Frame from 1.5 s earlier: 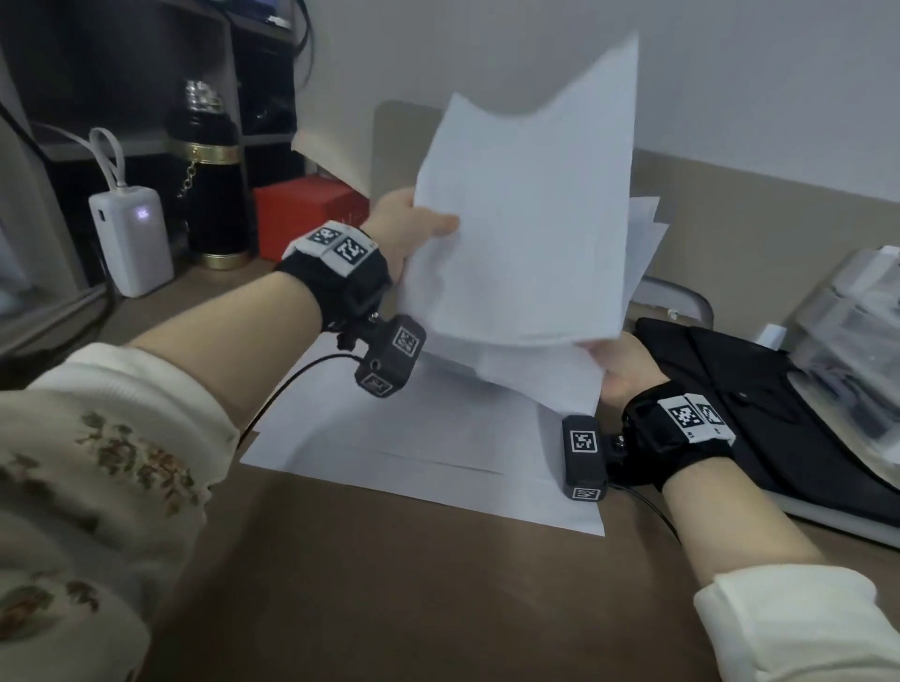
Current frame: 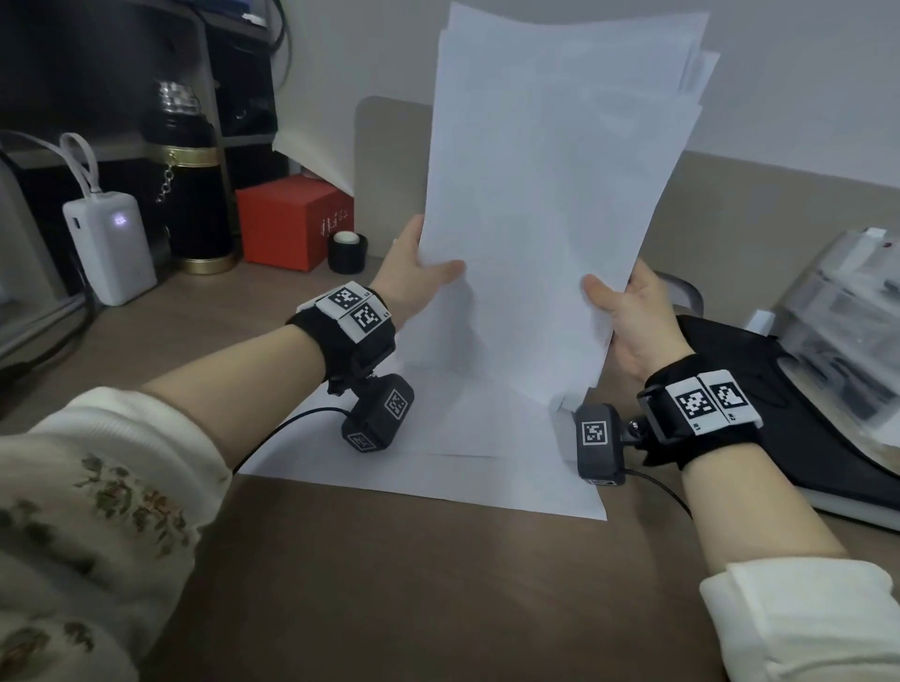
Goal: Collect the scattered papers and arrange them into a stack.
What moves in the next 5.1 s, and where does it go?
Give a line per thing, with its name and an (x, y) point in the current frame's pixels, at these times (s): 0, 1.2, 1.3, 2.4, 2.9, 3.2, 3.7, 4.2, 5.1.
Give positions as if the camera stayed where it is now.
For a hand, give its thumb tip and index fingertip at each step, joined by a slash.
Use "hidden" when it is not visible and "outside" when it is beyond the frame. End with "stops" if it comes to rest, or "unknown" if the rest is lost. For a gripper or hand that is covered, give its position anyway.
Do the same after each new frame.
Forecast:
stack of white papers: (546, 204) (591, 200) (619, 192) (650, 209) (649, 213) (648, 215) (669, 201) (661, 213) (663, 226)
white paper sheet: (436, 418) (436, 418) (436, 418) (436, 398) (436, 396) (433, 400) (427, 422) (411, 503) (407, 435)
white paper sheet: (425, 475) (425, 475) (425, 475) (425, 475) (425, 475) (425, 475) (425, 475) (425, 475) (559, 420)
left hand: (466, 264)/(454, 226) (468, 223)/(466, 221) (426, 208)/(440, 226) (443, 388)/(408, 337) (446, 389)/(429, 356) (435, 386)/(421, 363) (425, 375)/(428, 368) (435, 411)/(436, 357) (387, 362)/(374, 346)
right hand: (581, 282)/(584, 252) (589, 282)/(600, 269) (602, 275)/(618, 262) (619, 274)/(641, 271) (618, 276)/(639, 276) (616, 280)/(641, 280) (646, 266)/(668, 282) (625, 274)/(647, 278) (626, 284)/(644, 281)

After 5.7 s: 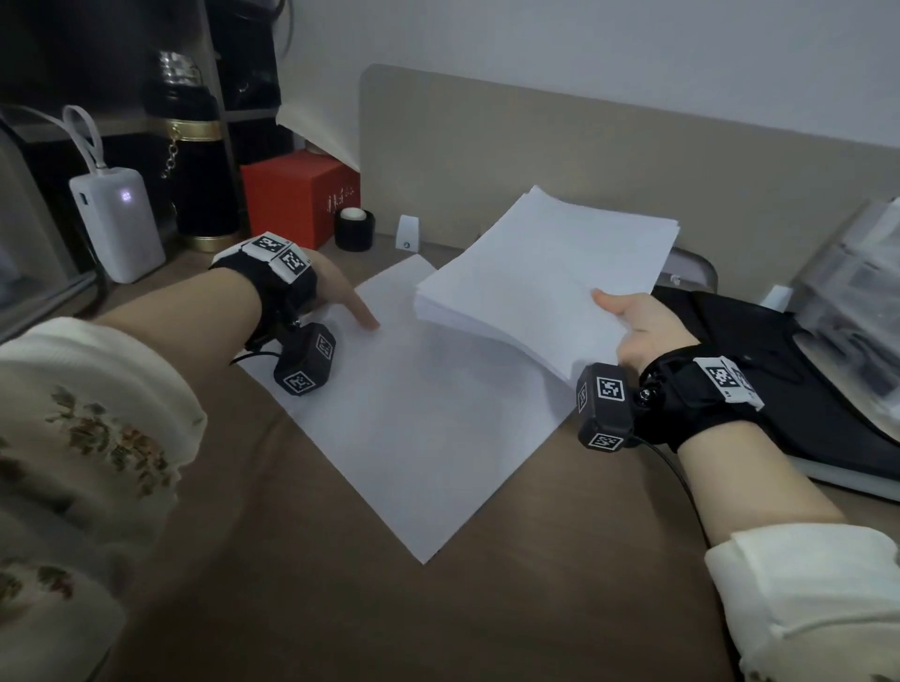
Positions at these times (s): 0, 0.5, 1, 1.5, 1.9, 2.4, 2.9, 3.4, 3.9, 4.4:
stack of white papers: (555, 278) (583, 262) (543, 320) (558, 311) (581, 302) (551, 325) (529, 332) (508, 338) (515, 336) (523, 279)
white paper sheet: (415, 394) (443, 367) (453, 404) (474, 407) (397, 272) (411, 117) (514, 337) (504, 336) (511, 336) (520, 297)
left hand: (384, 329)/(343, 330) (374, 330)/(368, 315) (402, 336)/(378, 334) (421, 376)/(424, 353) (373, 275)/(344, 261) (352, 115)/(358, 126) (442, 329)/(420, 318) (422, 320)/(403, 309) (461, 308)/(447, 309) (468, 285)/(439, 303)
right hand: (584, 299)/(577, 298) (596, 289)/(593, 294) (582, 329)/(574, 327) (592, 326)/(586, 324) (605, 319)/(598, 321) (590, 329)/(582, 330) (587, 331)/(578, 330) (592, 286)/(580, 311) (563, 326)/(555, 327) (571, 314)/(566, 287)

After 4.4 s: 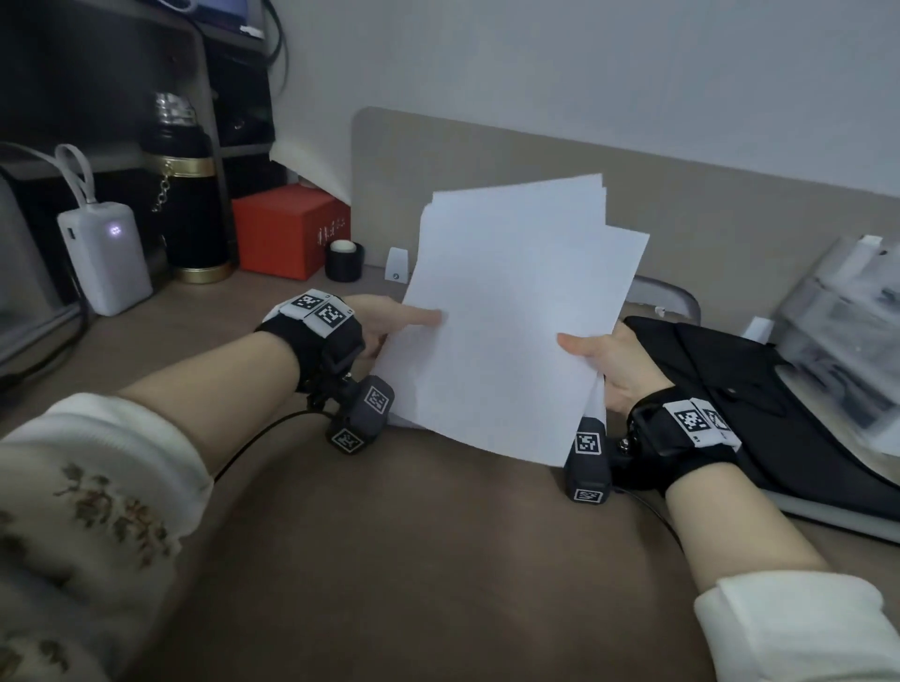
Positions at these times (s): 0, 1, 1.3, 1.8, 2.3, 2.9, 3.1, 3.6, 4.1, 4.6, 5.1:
stack of white papers: (509, 312) (531, 226) (531, 229) (531, 227) (530, 225) (528, 220) (529, 224) (531, 231) (522, 234) (516, 243) (533, 220)
left hand: (455, 318)/(427, 334) (450, 217)/(417, 194) (460, 181)/(426, 162) (449, 230)/(426, 233) (443, 238)/(427, 242) (448, 197)/(416, 165) (452, 198)/(415, 166) (481, 122)/(418, 14) (491, 157)/(458, 68) (499, 168)/(488, 25) (507, 176)/(465, 152)
right hand: (557, 347)/(551, 320) (586, 248)/(603, 229) (594, 215)/(616, 201) (585, 239)/(599, 234) (643, 240)/(593, 245) (657, 208)/(658, 204) (650, 201)/(640, 195) (620, 196)/(638, 169) (609, 202)/(635, 176) (588, 244)/(594, 209) (605, 193)/(612, 154)

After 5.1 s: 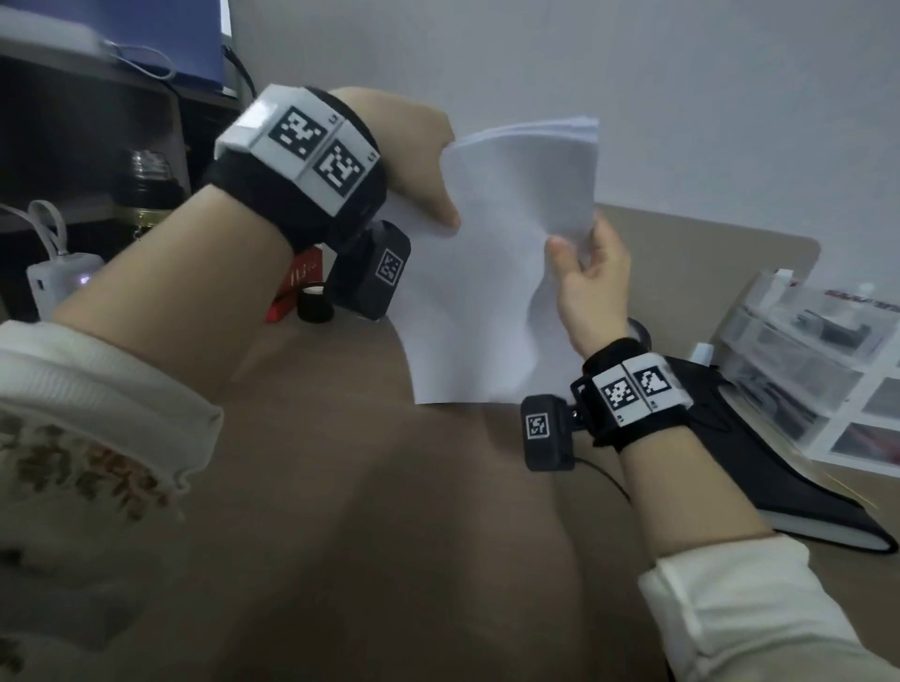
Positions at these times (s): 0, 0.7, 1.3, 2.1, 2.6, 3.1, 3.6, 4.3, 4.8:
stack of white papers: (492, 267) (460, 285) (480, 294) (468, 317) (467, 317) (466, 320) (468, 322) (470, 327) (463, 328)
left hand: (468, 231)/(430, 210) (402, 263)/(400, 250) (384, 297)/(382, 294) (365, 210)/(350, 231) (360, 218)/(346, 237) (357, 216)/(345, 226) (357, 219)/(345, 222) (354, 194)/(340, 241) (353, 196)/(341, 237)
right hand: (554, 243)/(557, 211) (544, 264)/(587, 227) (574, 303)/(590, 287) (592, 248)/(587, 283) (592, 243)/(588, 280) (601, 267)/(604, 292) (597, 264)/(601, 293) (603, 237)/(591, 275) (564, 252)/(593, 265)

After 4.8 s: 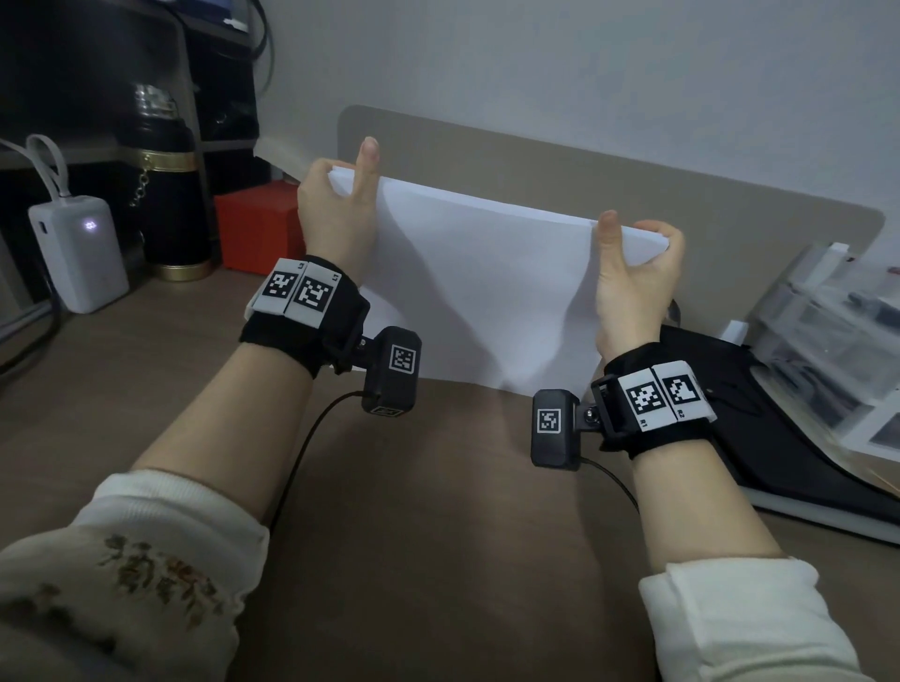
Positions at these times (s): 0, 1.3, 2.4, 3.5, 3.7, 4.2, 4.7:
left hand: (371, 137)/(356, 184) (405, 261)/(408, 245) (395, 219)/(392, 180) (389, 221)/(382, 174) (388, 221)/(364, 157) (398, 218)/(360, 174) (399, 227)/(391, 206)
right hand: (603, 210)/(634, 225) (547, 282)/(554, 275) (560, 251)/(581, 215) (601, 250)/(600, 228) (610, 249)/(608, 216) (617, 256)/(614, 215) (535, 242)/(541, 200)

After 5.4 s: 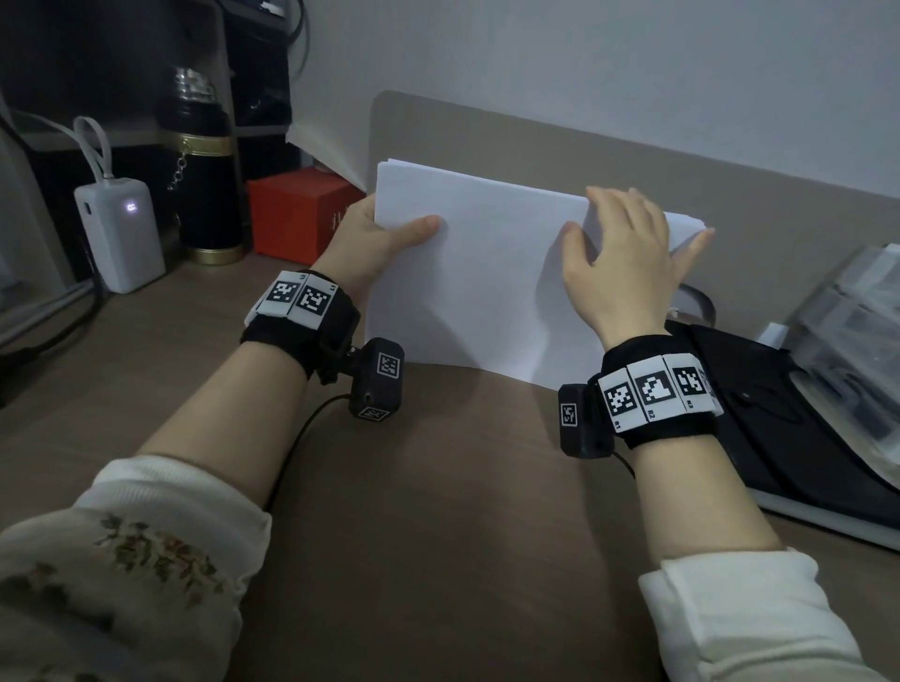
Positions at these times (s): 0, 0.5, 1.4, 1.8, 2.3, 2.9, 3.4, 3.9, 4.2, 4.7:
stack of white papers: (517, 278) (520, 283) (500, 256) (498, 268) (496, 278) (499, 275) (501, 281) stops
left hand: (437, 222)/(432, 205) (428, 222)/(426, 205) (418, 238)/(414, 222) (418, 234)/(410, 219) (410, 249)/(402, 234) (418, 251)/(407, 238) (408, 189)/(390, 174) (389, 143)/(380, 144) (392, 139)/(379, 158) (392, 141)/(379, 163)
right hand: (579, 223)/(586, 192) (625, 233)/(699, 234) (567, 286)/(578, 277) (566, 292)/(574, 280) (562, 308)/(568, 285) (571, 295)/(583, 275) (597, 265)/(607, 247) (654, 209)/(636, 230) (655, 213)/(658, 245) (650, 216)/(638, 230)

